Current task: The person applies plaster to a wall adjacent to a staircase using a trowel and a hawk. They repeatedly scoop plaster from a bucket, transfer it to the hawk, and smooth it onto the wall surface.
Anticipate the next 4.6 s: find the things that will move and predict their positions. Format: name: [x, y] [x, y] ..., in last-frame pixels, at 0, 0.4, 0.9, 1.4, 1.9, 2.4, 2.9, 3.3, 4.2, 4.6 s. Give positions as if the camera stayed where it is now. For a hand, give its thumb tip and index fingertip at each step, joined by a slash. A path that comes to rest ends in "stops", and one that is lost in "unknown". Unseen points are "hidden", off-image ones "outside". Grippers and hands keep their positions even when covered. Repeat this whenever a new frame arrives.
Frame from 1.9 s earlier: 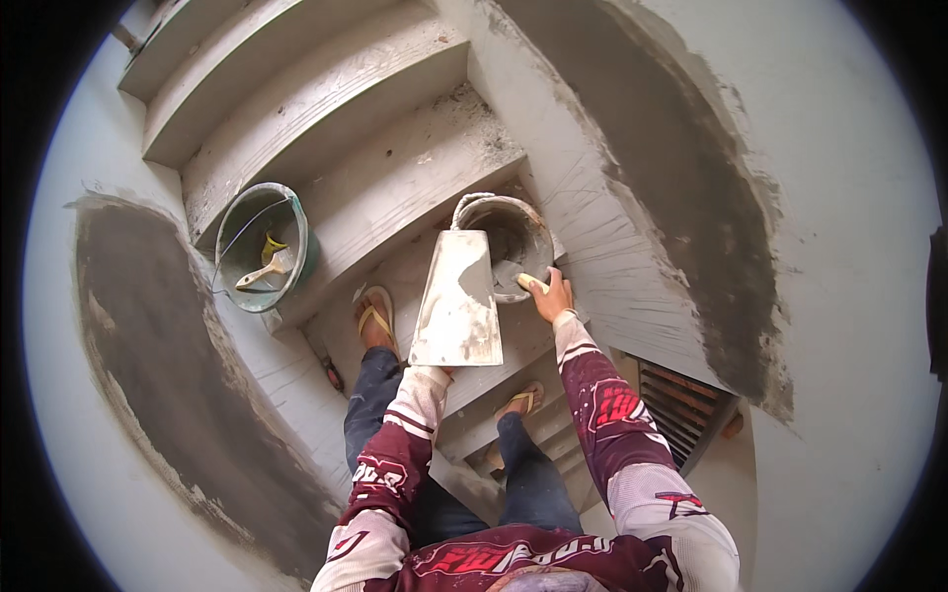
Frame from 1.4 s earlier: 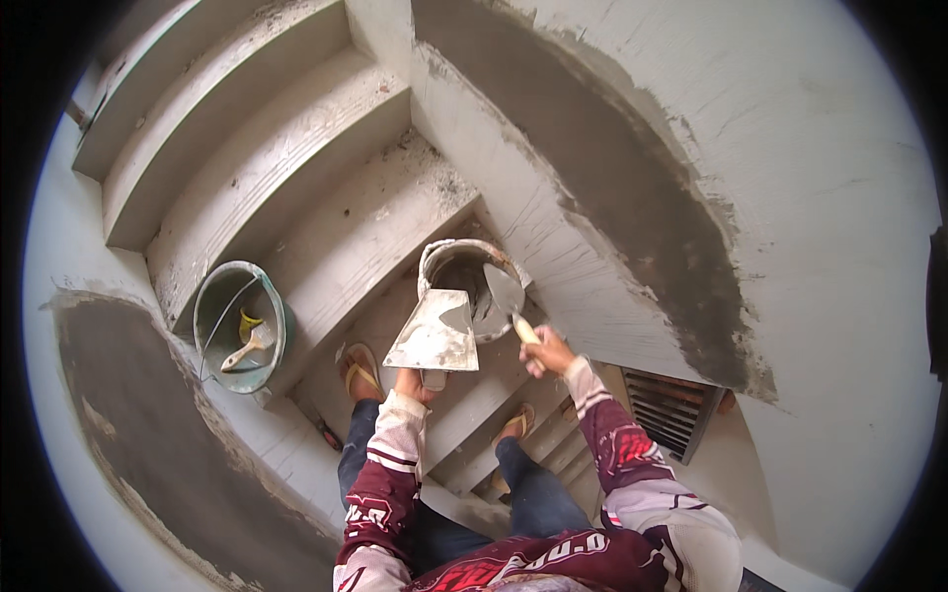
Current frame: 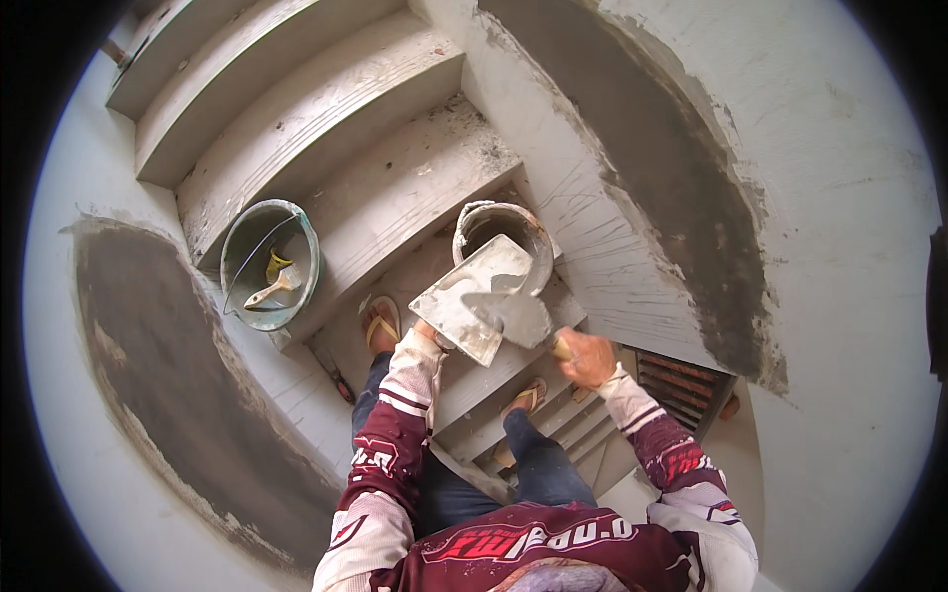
rectangular plastering float: [472, 299] [476, 296] [482, 280] [472, 278] [489, 285] [476, 281] [484, 295] [461, 280] stops
pointed trowel with wooden handle: [529, 323] [567, 278] [573, 283] [577, 290] [538, 306] [583, 310] [547, 327] [527, 294] [609, 183] [604, 177]
left hand: [446, 280]/[466, 275] [449, 279]/[469, 274] [454, 270]/[478, 268] [449, 274]/[472, 273] [464, 275]/[492, 277] [449, 283]/[470, 275] [469, 282]/[483, 280] [436, 283]/[451, 277] [424, 288]/[449, 277] [427, 280]/[453, 272]
right hand: [558, 359]/[561, 341] [587, 324]/[595, 311] [586, 327]/[593, 315] [578, 335]/[589, 316] [574, 341]/[583, 315] [596, 358]/[609, 337] [554, 384]/[556, 385] [531, 324]/[540, 325] [578, 220]/[597, 216] unknown

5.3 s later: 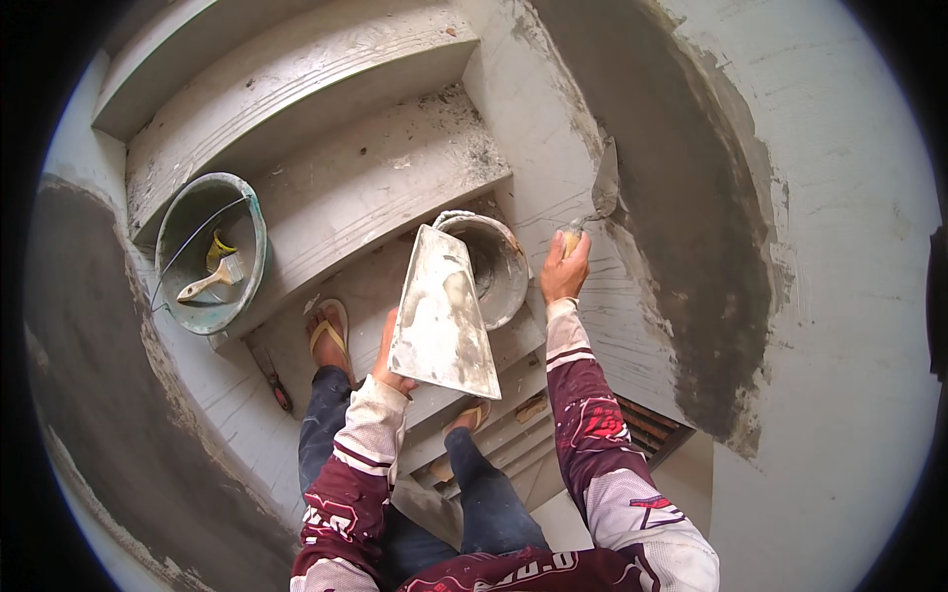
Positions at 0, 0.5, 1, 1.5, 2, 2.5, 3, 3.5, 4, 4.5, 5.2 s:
pointed trowel with wooden handle: [600, 198] [595, 199] [598, 186] [606, 189] [605, 184] [593, 176] [604, 198] [594, 201] [598, 212] [594, 196] [602, 188]
right hand: [559, 233]/[580, 230] [555, 233]/[576, 229] [558, 224]/[579, 219] [564, 226]/[589, 220] [565, 221]/[587, 217] [562, 217]/[584, 212] [567, 239]/[587, 234] [563, 245]/[585, 238] [563, 251]/[584, 246] [560, 237]/[582, 231] [565, 227]/[588, 220]

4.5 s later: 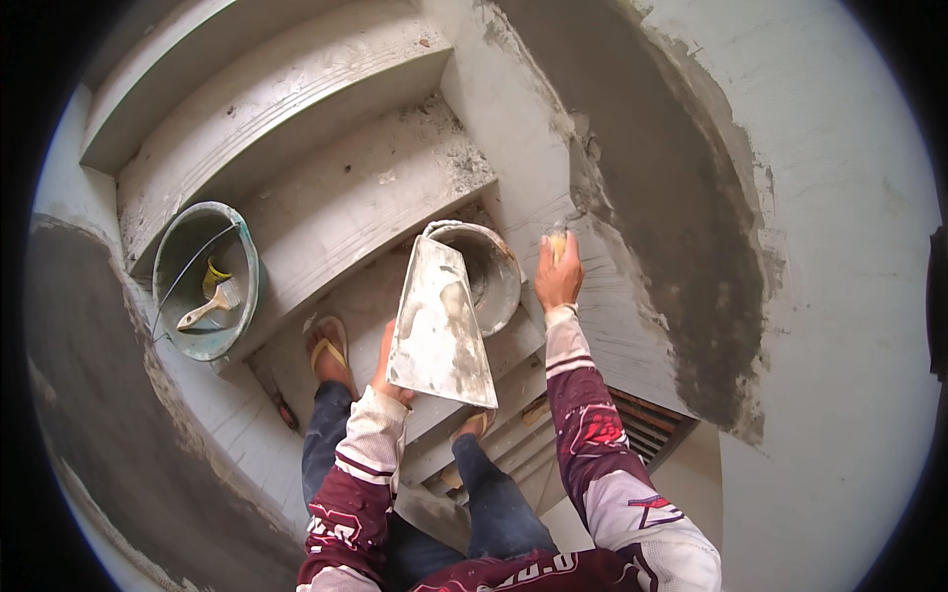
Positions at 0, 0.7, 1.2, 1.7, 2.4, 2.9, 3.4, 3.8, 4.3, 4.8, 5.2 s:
rectangular plastering float: [440, 323] [439, 318] [425, 311] [382, 309] [368, 315] [377, 309] [408, 311] [410, 314] [408, 317] [380, 297] [386, 302]
pointed trowel with wooden handle: [578, 195] [585, 186] [546, 210] [485, 289] [462, 302] [478, 320] [507, 304] [483, 334] [498, 333] [497, 308] [460, 307]
left hand: [406, 311]/[433, 308] [408, 307]/[430, 304] [382, 307]/[406, 294] [350, 320]/[364, 299] [339, 323]/[347, 304] [348, 315]/[353, 296] [384, 323]/[391, 302] [397, 329]/[403, 306] [356, 325]/[377, 305] [344, 317]/[368, 298] [340, 323]/[365, 302]
right hand: [547, 240]/[568, 232] [551, 229]/[574, 220] [534, 255]/[550, 240] [494, 292]/[496, 294] [479, 313]/[481, 311] [504, 335]/[500, 344] [505, 363]/[516, 337] [487, 382]/[501, 358] [548, 360]/[514, 365] [504, 326]/[496, 329] [471, 334]/[460, 335]

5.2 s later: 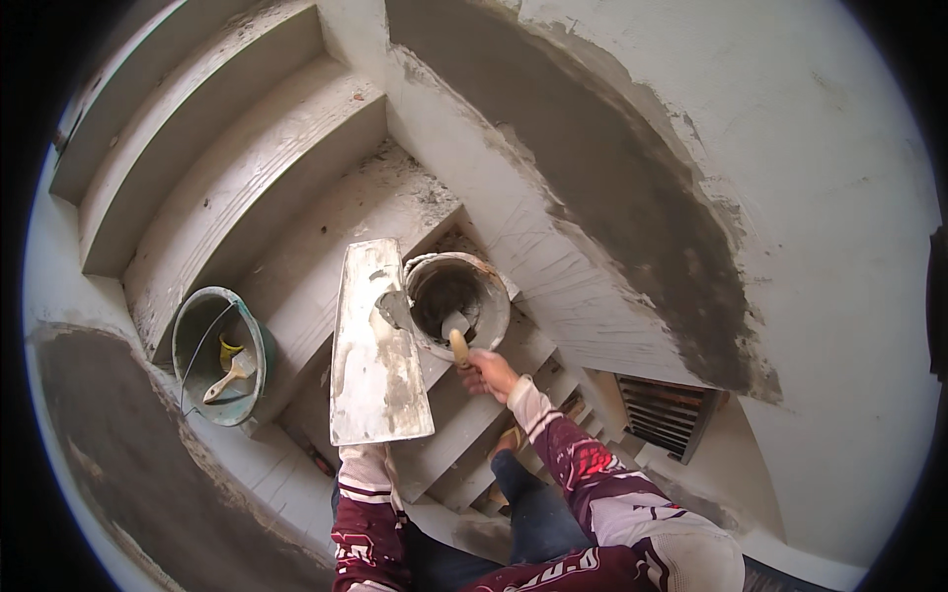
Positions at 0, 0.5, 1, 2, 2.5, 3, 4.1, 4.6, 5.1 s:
rectangular plastering float: [376, 343] [420, 339] [506, 341] [592, 246] [648, 219] [691, 269] [677, 260] [709, 360] [663, 238]
left hand: [339, 370]/[357, 347] [393, 360]/[419, 349] [483, 356]/[497, 340] [594, 252]/[589, 242] [643, 242]/[616, 218] [677, 298]/[659, 273] [657, 283]/[639, 256] [696, 376]/[692, 351] [650, 270]/[628, 242]
right hand: [471, 355]/[462, 359] [599, 401]/[603, 386] [813, 436]/[838, 452] [823, 419]/[842, 456] [831, 409]/[847, 443] [828, 407]/[847, 438] [828, 410]/[847, 432] stops

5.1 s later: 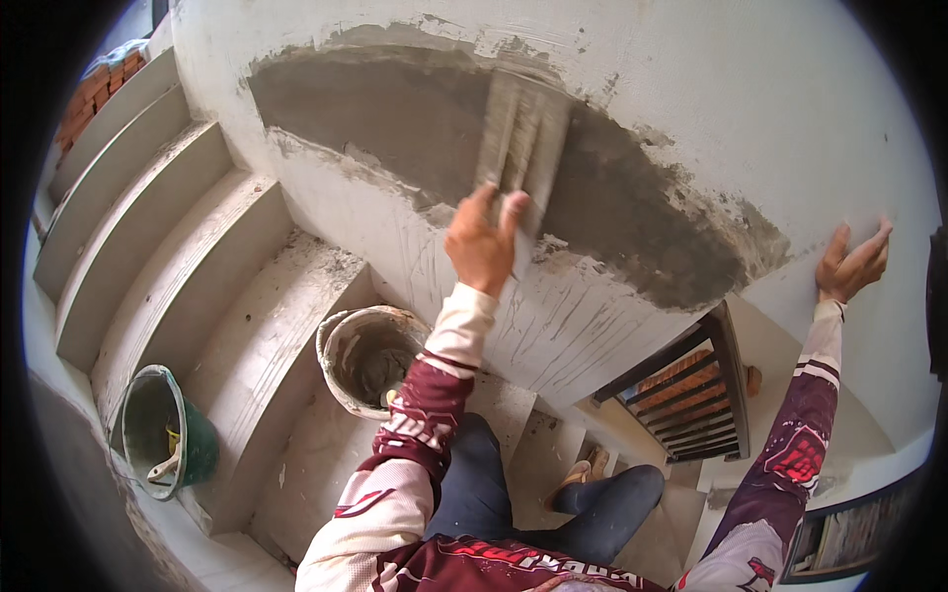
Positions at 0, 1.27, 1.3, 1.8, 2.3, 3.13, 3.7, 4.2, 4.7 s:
rectangular plastering float: [520, 160] [517, 167] [525, 166] [633, 213] [622, 232] [431, 98] [398, 106] [522, 136] [682, 271]
left hand: [525, 198]/[491, 187] [517, 193]/[490, 185] [522, 196]/[494, 187] [625, 258]/[598, 242] [610, 278]/[583, 253] [438, 110]/[410, 113] [402, 113]/[391, 116] [518, 164]/[490, 155] [668, 297]/[645, 272]

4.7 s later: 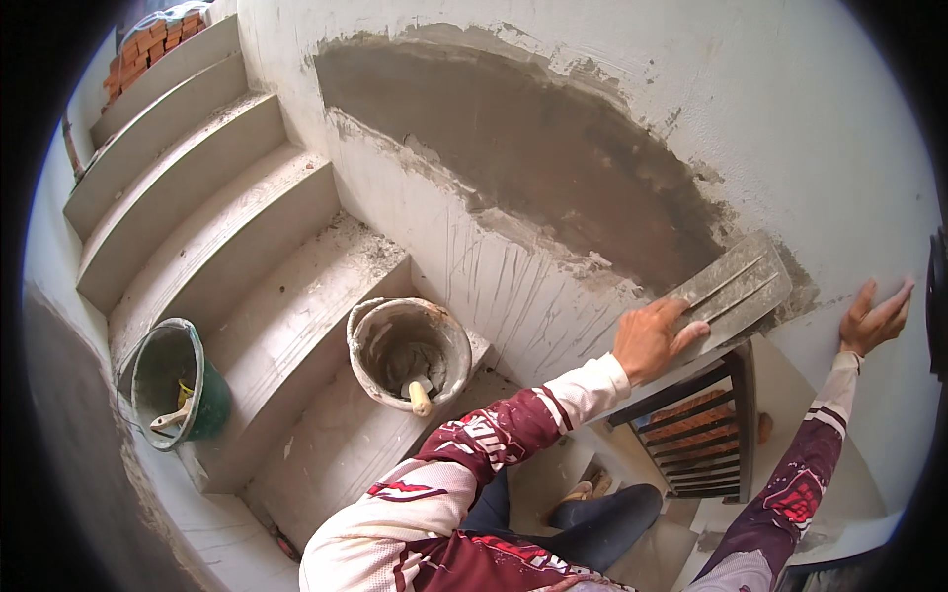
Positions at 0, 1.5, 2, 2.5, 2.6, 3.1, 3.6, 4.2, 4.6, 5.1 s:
rectangular plastering float: [715, 303] [682, 240] [719, 324] [447, 134] [456, 125] [602, 192] [426, 111] [562, 169] [667, 231] [738, 345]
left hand: [700, 327]/[681, 300] [669, 279]/[643, 256] [694, 355]/[683, 325] [445, 131]/[443, 137] [451, 124]/[448, 130] [595, 228]/[567, 211] [423, 108]/[415, 112] [558, 190]/[536, 183] [654, 264]/[627, 246] [722, 367]/[709, 344]

